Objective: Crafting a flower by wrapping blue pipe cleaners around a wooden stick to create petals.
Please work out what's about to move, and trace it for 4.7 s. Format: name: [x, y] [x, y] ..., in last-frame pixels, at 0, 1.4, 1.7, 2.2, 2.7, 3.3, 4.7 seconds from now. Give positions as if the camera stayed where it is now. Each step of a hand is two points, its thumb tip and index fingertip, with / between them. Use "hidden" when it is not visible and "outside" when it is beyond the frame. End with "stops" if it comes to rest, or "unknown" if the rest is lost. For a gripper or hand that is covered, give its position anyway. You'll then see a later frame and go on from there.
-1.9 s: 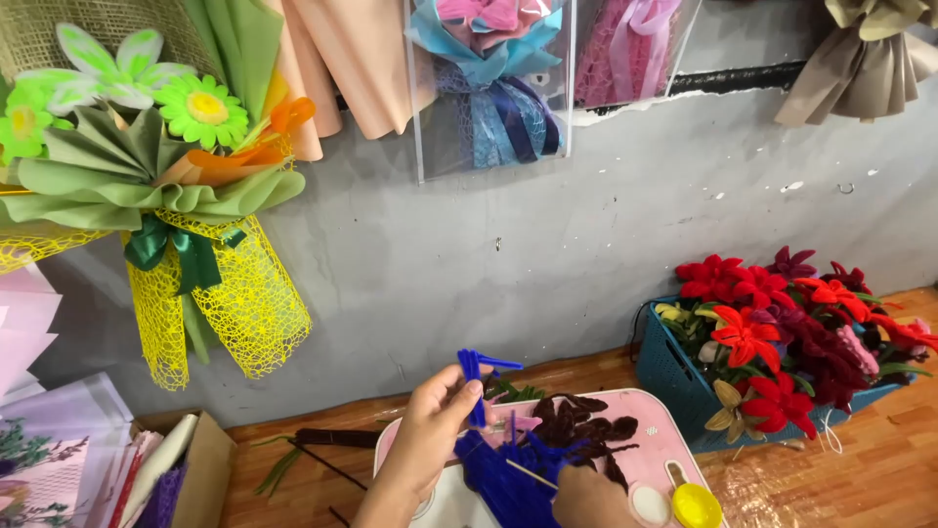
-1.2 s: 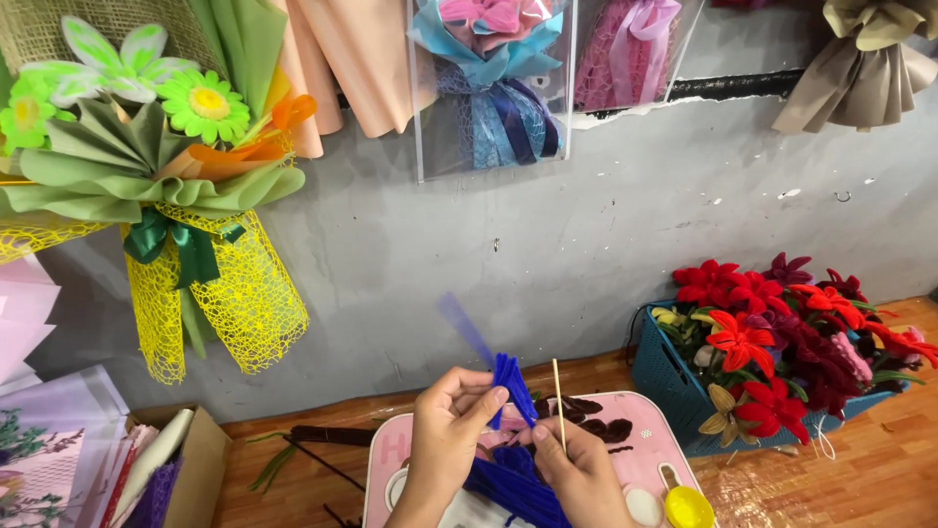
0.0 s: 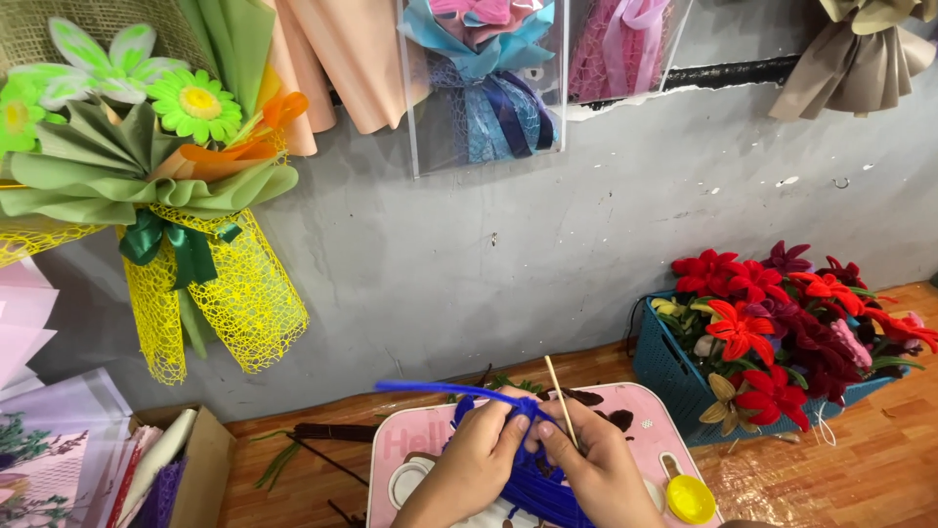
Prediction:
thin wooden stick: [561, 403] [620, 504] [657, 475] [711, 432] [717, 430] [720, 401] [504, 470]
small bunch of blue pipe cleaners: [526, 412] [481, 411] [476, 416] [553, 445] [573, 457] [560, 450] [499, 452]
left hand: [524, 422]/[535, 413] [476, 401]/[486, 385] [461, 377]/[477, 385] [549, 439]/[542, 457] [558, 466]/[557, 485] [573, 467]/[568, 445] [489, 451]/[493, 448]
right hand: [546, 434]/[533, 412] [569, 455]/[565, 440] [605, 428]/[595, 421] [651, 395]/[647, 386] [638, 395]/[635, 371] [679, 381]/[676, 387] [511, 461]/[517, 457]

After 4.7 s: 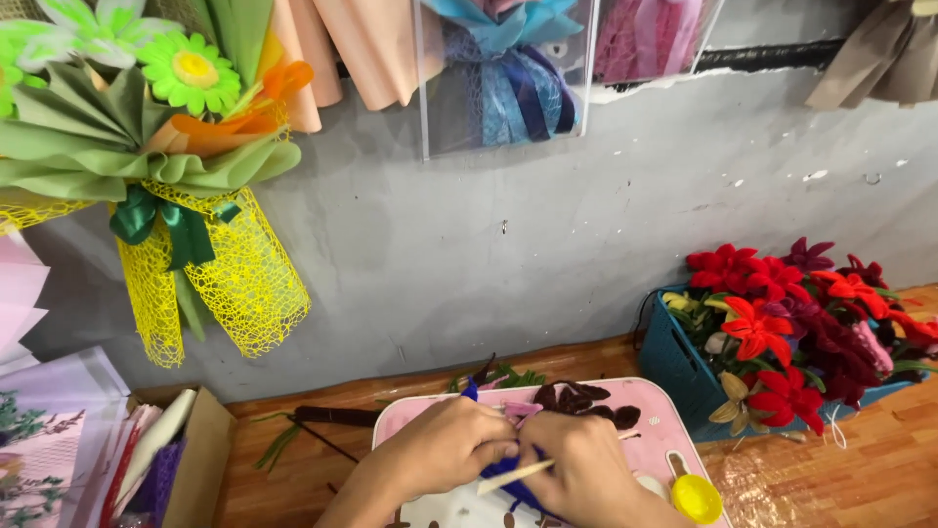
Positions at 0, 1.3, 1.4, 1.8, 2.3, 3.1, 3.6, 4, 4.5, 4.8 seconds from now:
thin wooden stick: [517, 474] [549, 490] [560, 491] [539, 402] [590, 425] [513, 400] [494, 394] [500, 394] [518, 371] [525, 441]
small bunch of blue pipe cleaners: [513, 455] [514, 473] [515, 485] [533, 441] [541, 406] [387, 376] [439, 391] [447, 398] [452, 400] [474, 421]
left hand: [502, 454]/[506, 450] [526, 455]/[529, 484] [530, 466]/[534, 481] [526, 449]/[524, 442] [532, 423]/[534, 418] [350, 356]/[361, 353] [398, 371]/[416, 370] [405, 373]/[424, 372] [422, 374]/[431, 374] [485, 400]/[485, 400]
right hand: [525, 465]/[531, 461] [555, 475]/[548, 475] [556, 475]/[555, 477] [547, 431]/[551, 438] [566, 414]/[566, 404] [515, 445]/[509, 439] [513, 437]/[492, 431] [512, 437]/[492, 429] [540, 410]/[525, 406] [553, 454]/[567, 480]

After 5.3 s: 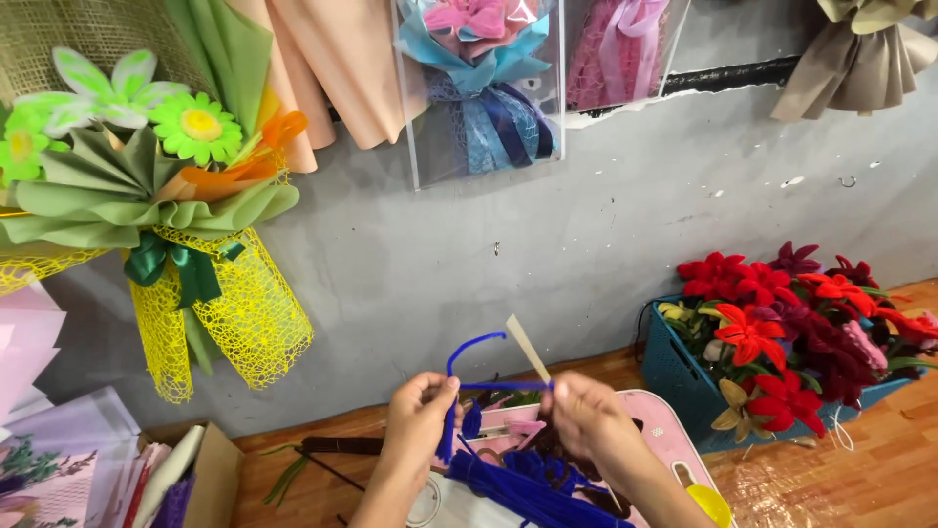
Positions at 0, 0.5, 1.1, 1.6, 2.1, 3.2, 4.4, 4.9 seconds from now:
thin wooden stick: [531, 353] [506, 362] [475, 493] [480, 462] [488, 414] [504, 421] [517, 422] [498, 398]
small bunch of blue pipe cleaners: [451, 403] [439, 396] [490, 423] [484, 425] [467, 415] [487, 431] [492, 426] [479, 402]
left hand: [452, 384]/[460, 387] [440, 373]/[448, 376] [493, 415]/[495, 409] [489, 412]/[493, 412] [474, 402]/[480, 393] [491, 405]/[501, 398] [498, 396]/[524, 390] [471, 376]/[495, 375]
right hand: [560, 388]/[550, 410] [544, 398]/[540, 417] [532, 503]/[544, 520] [531, 475]/[527, 489] [533, 440]/[520, 438] [546, 457]/[535, 470] [544, 458]/[531, 468] [534, 434]/[532, 423]

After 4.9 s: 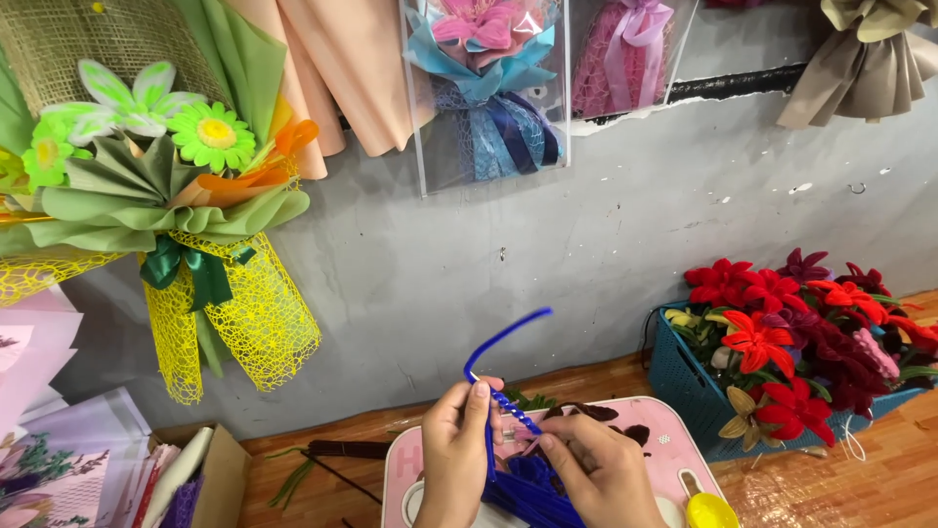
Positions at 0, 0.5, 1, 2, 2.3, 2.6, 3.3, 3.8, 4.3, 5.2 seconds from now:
thin wooden stick: [510, 409] [527, 408] [527, 409] [540, 414] [512, 404] [488, 396] [547, 366] [588, 360] [602, 379] [536, 387]
small bunch of blue pipe cleaners: [491, 414] [532, 425] [530, 418] [554, 433] [513, 417] [501, 418] [473, 410] [501, 435] [471, 434] [506, 430]
left hand: [483, 387]/[507, 386] [527, 416]/[549, 411] [524, 412]/[543, 412] [551, 444]/[553, 464] [512, 417]/[531, 409] [528, 429]/[530, 432] [494, 411]/[507, 417] [519, 437]/[522, 439] [485, 418]/[495, 429] [502, 432]/[504, 434]
right hand: [547, 446]/[545, 435] [553, 451]/[548, 455] [551, 449]/[554, 432] [578, 440]/[571, 453] [560, 447]/[553, 444] [548, 449]/[553, 435] [591, 405]/[575, 423] [617, 392]/[591, 414] [627, 422]/[611, 439] [555, 475]/[555, 479]

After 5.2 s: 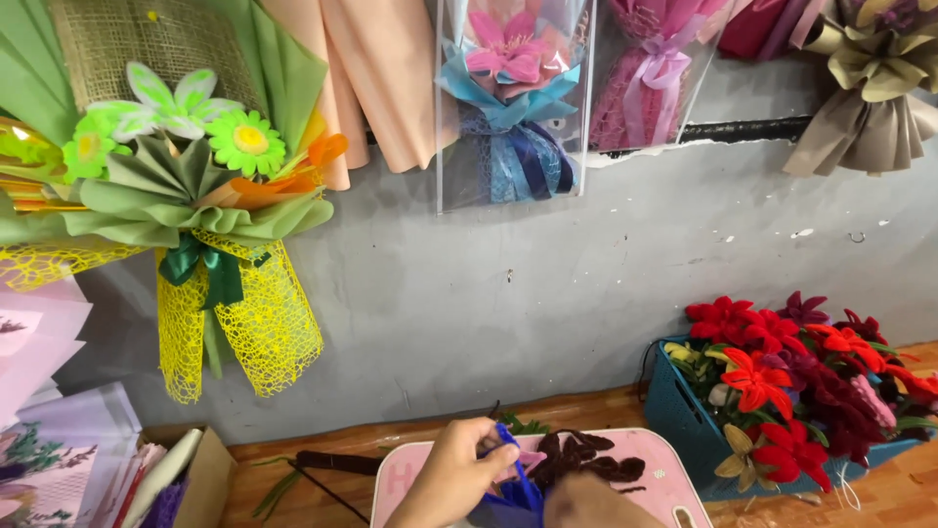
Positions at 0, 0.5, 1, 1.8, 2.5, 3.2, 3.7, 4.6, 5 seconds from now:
thin wooden stick: [538, 405] [506, 408] [529, 373] [483, 495] outside hidden hidden [496, 397] [515, 418]
small bunch of blue pipe cleaners: [507, 447] [492, 424] [477, 409] [498, 443] [508, 484] [517, 483] [529, 495] [493, 407] [505, 415]
left hand: [504, 448]/[506, 450] [492, 434]/[494, 438] [484, 423]/[487, 432] [498, 452]/[494, 455] [499, 491]/[492, 495] [509, 490]/[509, 491] [516, 492]/[518, 482] [496, 402]/[510, 396] [509, 417]/[521, 412]
right hand: [552, 496]/[552, 500] [554, 461]/[538, 475] [561, 429]/[552, 449] [527, 510]/[528, 525] outside [542, 508]/[535, 522] [560, 514]/[550, 518] [544, 452]/[538, 451] [551, 450]/[541, 446]

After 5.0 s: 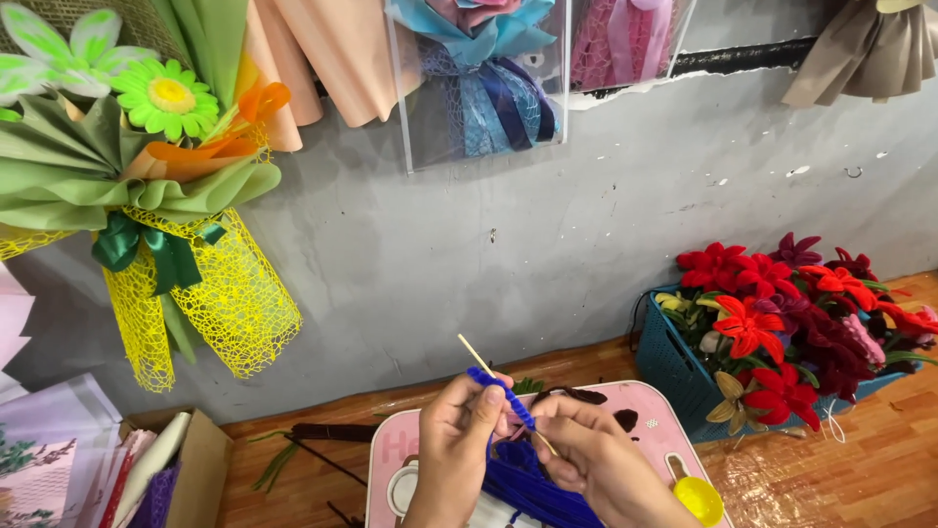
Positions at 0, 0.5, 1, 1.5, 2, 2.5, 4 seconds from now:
thin wooden stick: [507, 393] [495, 382] [487, 386] [507, 388] [489, 380] [509, 390] [557, 345]
small bunch of blue pipe cleaners: [495, 393] [492, 391] [487, 394] [522, 414] [501, 403] [397, 369] [486, 402]
left hand: [499, 396]/[513, 389] [492, 391]/[505, 384] [486, 393]/[493, 388] [526, 418]/[534, 413] [515, 415]/[523, 396] [418, 357]/[424, 351] [471, 386]/[481, 392]
right hand: [546, 425]/[536, 421] [544, 427]/[537, 429] [531, 433]/[529, 429] [548, 432]/[542, 433] [546, 434]/[543, 427] [573, 424]/[567, 421] [568, 409]/[561, 425]

